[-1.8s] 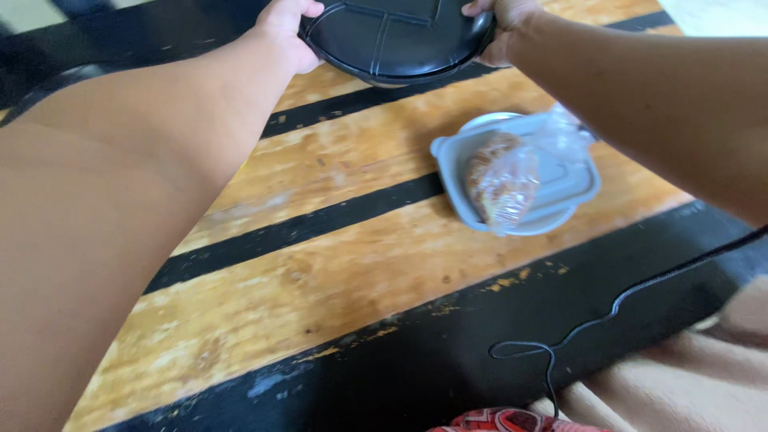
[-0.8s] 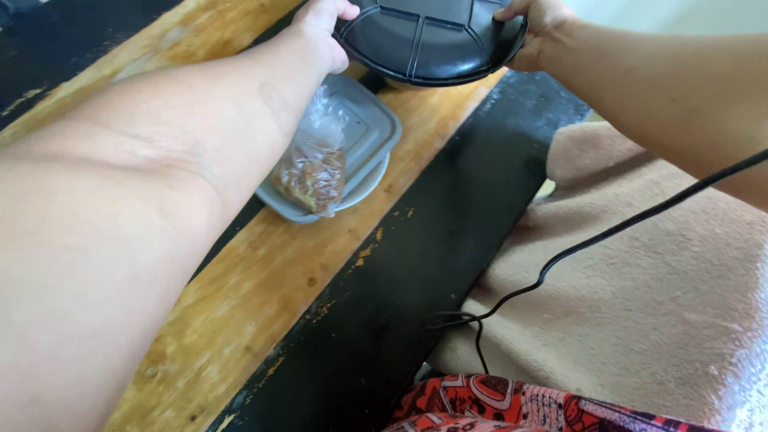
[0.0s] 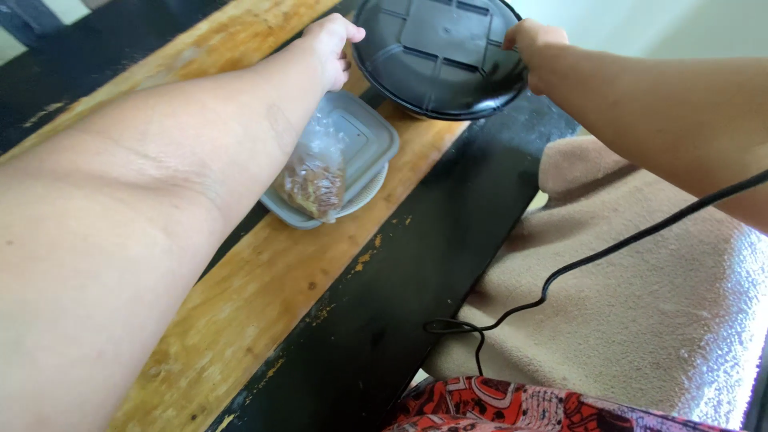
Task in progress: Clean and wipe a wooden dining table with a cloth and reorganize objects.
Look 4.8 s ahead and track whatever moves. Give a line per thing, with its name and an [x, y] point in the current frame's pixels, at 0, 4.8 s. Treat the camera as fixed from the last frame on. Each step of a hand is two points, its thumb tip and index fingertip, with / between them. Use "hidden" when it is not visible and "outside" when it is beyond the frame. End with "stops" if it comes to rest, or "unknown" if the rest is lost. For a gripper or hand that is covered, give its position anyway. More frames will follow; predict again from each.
large pot with black lid: [439, 50] [376, 77]
right hand: [504, 41]/[519, 48] [380, 201]/[394, 190]

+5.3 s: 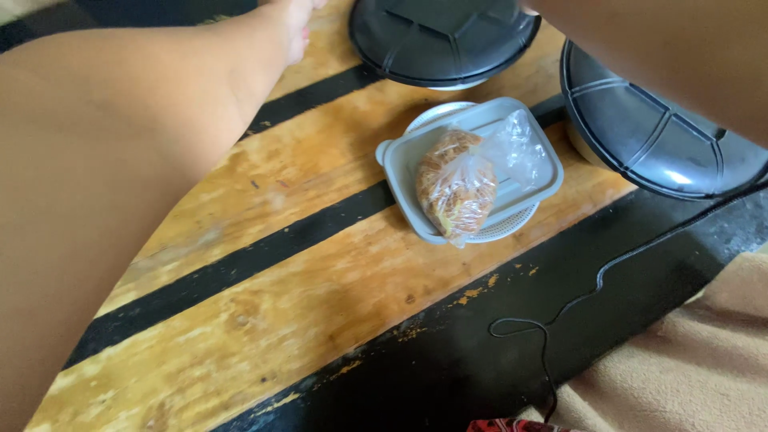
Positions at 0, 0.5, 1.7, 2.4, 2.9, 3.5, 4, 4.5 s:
small yellow-lidded tub: hidden [120, 169] [183, 222] [333, 222] [344, 235] stops
left hand: outside/[305, 3] [151, 42]/[135, 36] [182, 220]/[182, 207] [331, 208]/[329, 200] [21, 358]/[4, 343] outside [193, 388]/[183, 352] outside/[205, 414]

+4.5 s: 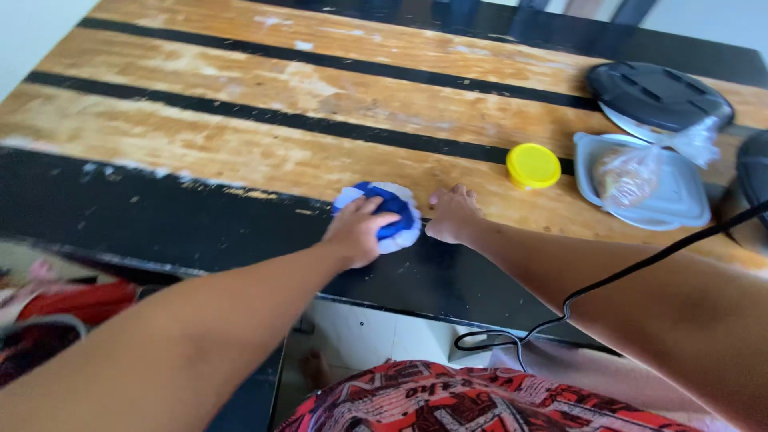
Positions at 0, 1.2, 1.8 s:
blue and white cloth: [378, 216] [323, 237] [25, 159]
left hand: [378, 239]/[395, 216] [348, 268]/[361, 233] [132, 204]/[127, 171]
right hand: [432, 230]/[433, 201] [379, 221]/[375, 199] [263, 194]/[259, 162]

